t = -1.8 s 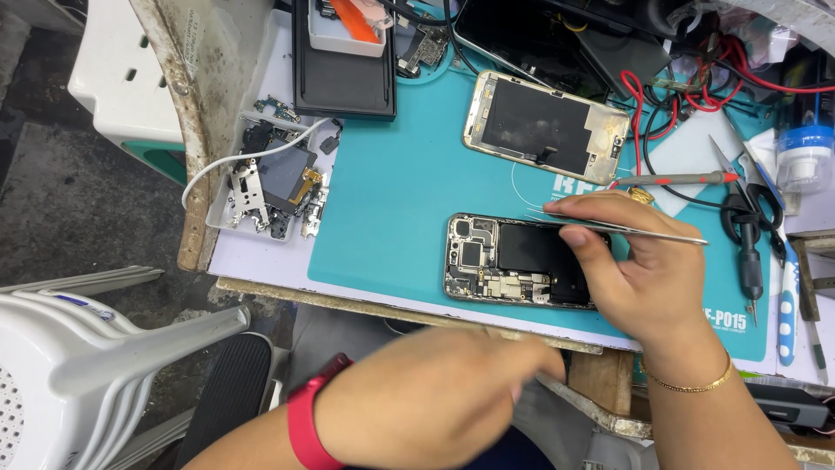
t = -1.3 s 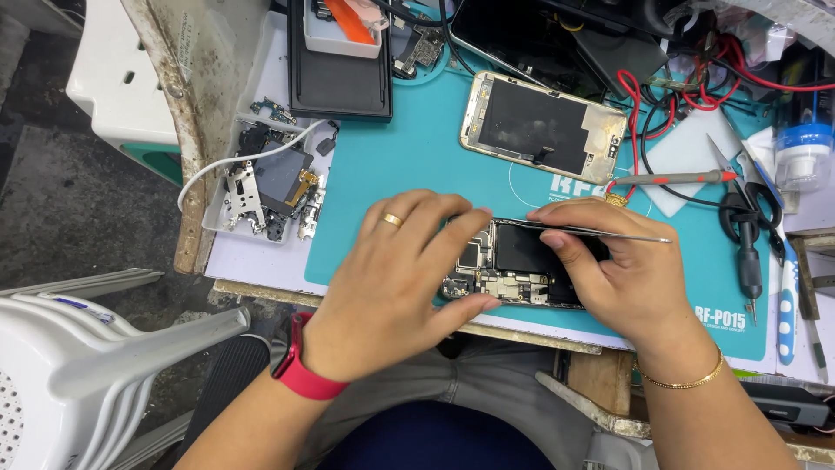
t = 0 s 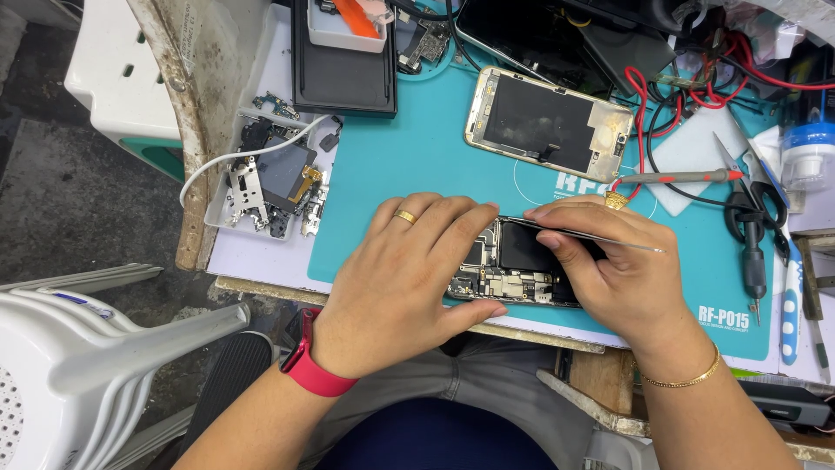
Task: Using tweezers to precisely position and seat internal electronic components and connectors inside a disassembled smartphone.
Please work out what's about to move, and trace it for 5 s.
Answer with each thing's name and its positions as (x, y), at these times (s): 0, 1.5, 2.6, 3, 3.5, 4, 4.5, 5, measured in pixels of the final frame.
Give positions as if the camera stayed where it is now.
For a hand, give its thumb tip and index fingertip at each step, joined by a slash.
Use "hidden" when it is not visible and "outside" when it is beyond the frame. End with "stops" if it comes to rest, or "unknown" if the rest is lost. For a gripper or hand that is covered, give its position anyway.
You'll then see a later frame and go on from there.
curved metal tweezers: (582, 234) (593, 214) (587, 219) (586, 218) (591, 215) (591, 216) (589, 220) (616, 207)
left hand: (510, 312)/(491, 210) (474, 222)/(513, 216) (476, 205)/(517, 198) (484, 203)/(522, 197) (497, 192)/(520, 193) (494, 191)/(521, 190) (496, 178)/(517, 172) outside/(609, 457)
right hand: (543, 228)/(536, 223) (556, 215)/(542, 214) (548, 221)/(537, 215) (549, 218)/(539, 213) (553, 214)/(540, 215) (552, 219)/(540, 218) (547, 219)/(539, 210) (569, 203)/(559, 199)

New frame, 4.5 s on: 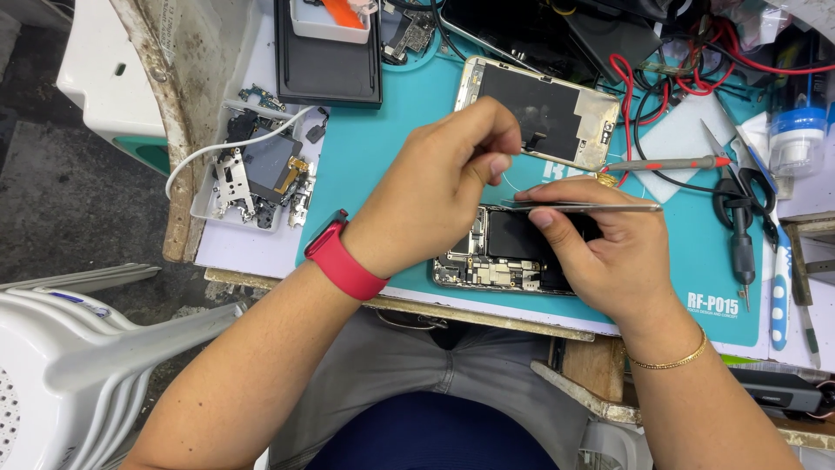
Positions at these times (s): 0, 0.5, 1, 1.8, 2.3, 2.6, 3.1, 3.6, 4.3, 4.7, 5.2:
curved metal tweezers: (577, 206) (604, 193) (615, 189) (600, 206) stops
left hand: (483, 165)/(503, 158) outside/(598, 440) (465, 307)/(468, 185) (466, 303)/(465, 186) stops
right hand: (535, 207)/(528, 198) (557, 190)/(548, 187) (568, 187)/(554, 194) (554, 206)/(545, 208) (557, 205)/(548, 208) (553, 208)/(546, 210) (553, 208)/(544, 209) (559, 206)/(549, 208) (556, 207)/(545, 210) stops

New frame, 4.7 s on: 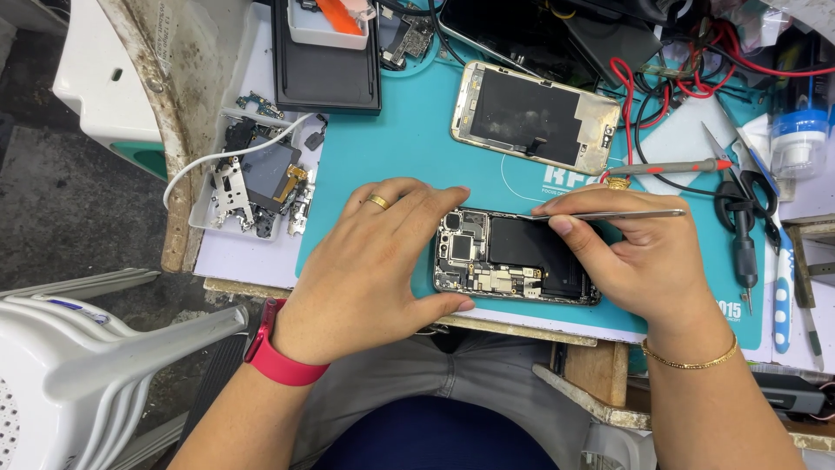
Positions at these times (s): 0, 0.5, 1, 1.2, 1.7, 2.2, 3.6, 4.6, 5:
curved metal tweezers: (603, 215) (602, 215) (611, 216) (624, 213) (616, 212) (622, 208) (638, 208) (628, 210) (616, 213)
right hand: (557, 213)/(547, 215) (554, 214)/(547, 217) (564, 216)/(555, 214) (574, 215)/(565, 216) (567, 217)/(554, 214) (574, 212)/(560, 215) (589, 215)/(581, 217) (579, 215)/(565, 216) (570, 216)/(559, 218)

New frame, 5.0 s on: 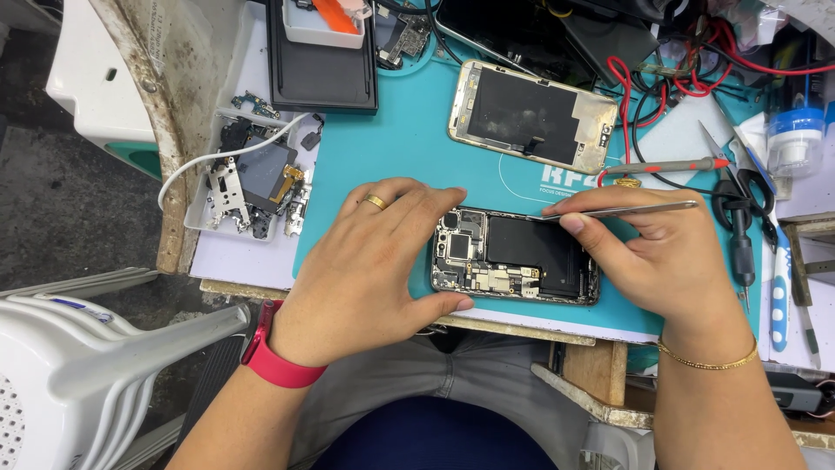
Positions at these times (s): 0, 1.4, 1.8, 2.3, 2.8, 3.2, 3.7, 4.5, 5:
curved metal tweezers: (614, 211) (595, 224) (585, 219) (605, 214) (592, 206) (626, 196) (591, 299) (596, 208) (598, 213)
opened smartphone body with exposed battery and board: (515, 256) (515, 254) (515, 254) (516, 255) (515, 255) (516, 256) (514, 247) (517, 256) (529, 266)
left hand: (471, 308)/(459, 198) (471, 309)/(461, 198) (471, 307)/(461, 199) (473, 308)/(462, 197) (474, 307)/(463, 200) (473, 308)/(462, 200) (483, 276)/(496, 255) (467, 309)/(462, 192) (479, 315)/(479, 199)
right hand: (569, 215)/(558, 217) (553, 222)/(549, 212) (542, 218)/(535, 207) (554, 218)/(547, 213) (547, 206)/(536, 213) (573, 194)/(562, 204) (536, 308)/(526, 285) (553, 213)/(542, 211) (555, 215)/(546, 215)

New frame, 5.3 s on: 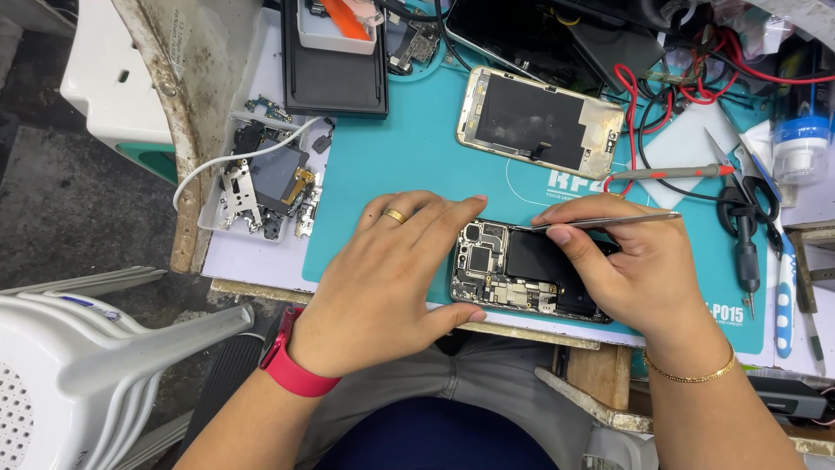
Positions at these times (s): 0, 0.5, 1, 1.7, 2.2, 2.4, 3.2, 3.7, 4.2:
curved metal tweezers: (596, 223) (590, 228) (592, 215) (602, 216) (616, 244) (596, 305) (621, 232) (590, 231) (588, 231)
left hand: (483, 319)/(482, 202) (490, 318)/(482, 201) (489, 317)/(481, 203) (489, 318)/(481, 203) (489, 281)/(480, 210) (490, 281)/(492, 230) (490, 339)/(528, 317) (499, 309)/(498, 246) (496, 314)/(484, 214)
right hand: (555, 225)/(546, 224) (546, 224)/(539, 227) (549, 217)/(538, 222) (557, 221)/(545, 223) (564, 248)/(556, 232) (533, 302)/(529, 282) (565, 228)/(561, 219) (550, 231)/(543, 225) (547, 229)/(540, 226)

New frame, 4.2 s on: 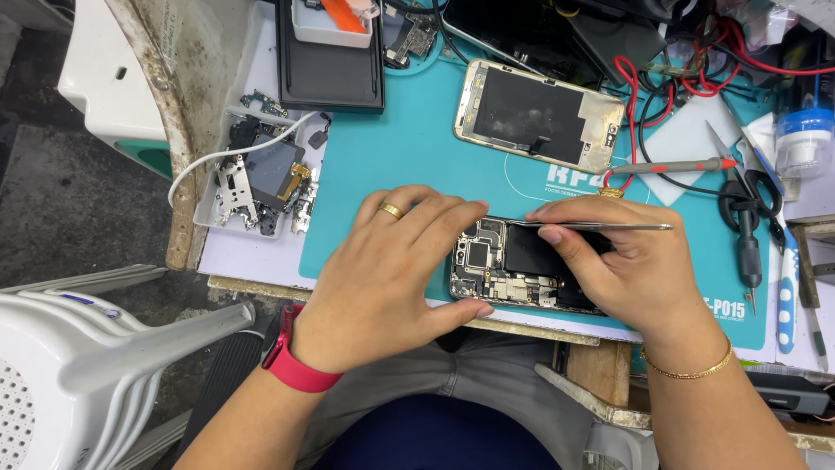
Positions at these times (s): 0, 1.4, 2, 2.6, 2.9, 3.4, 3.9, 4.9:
curved metal tweezers: (587, 226) (597, 220) (588, 223) (593, 220) (588, 221) (600, 213) (593, 221) (596, 212)

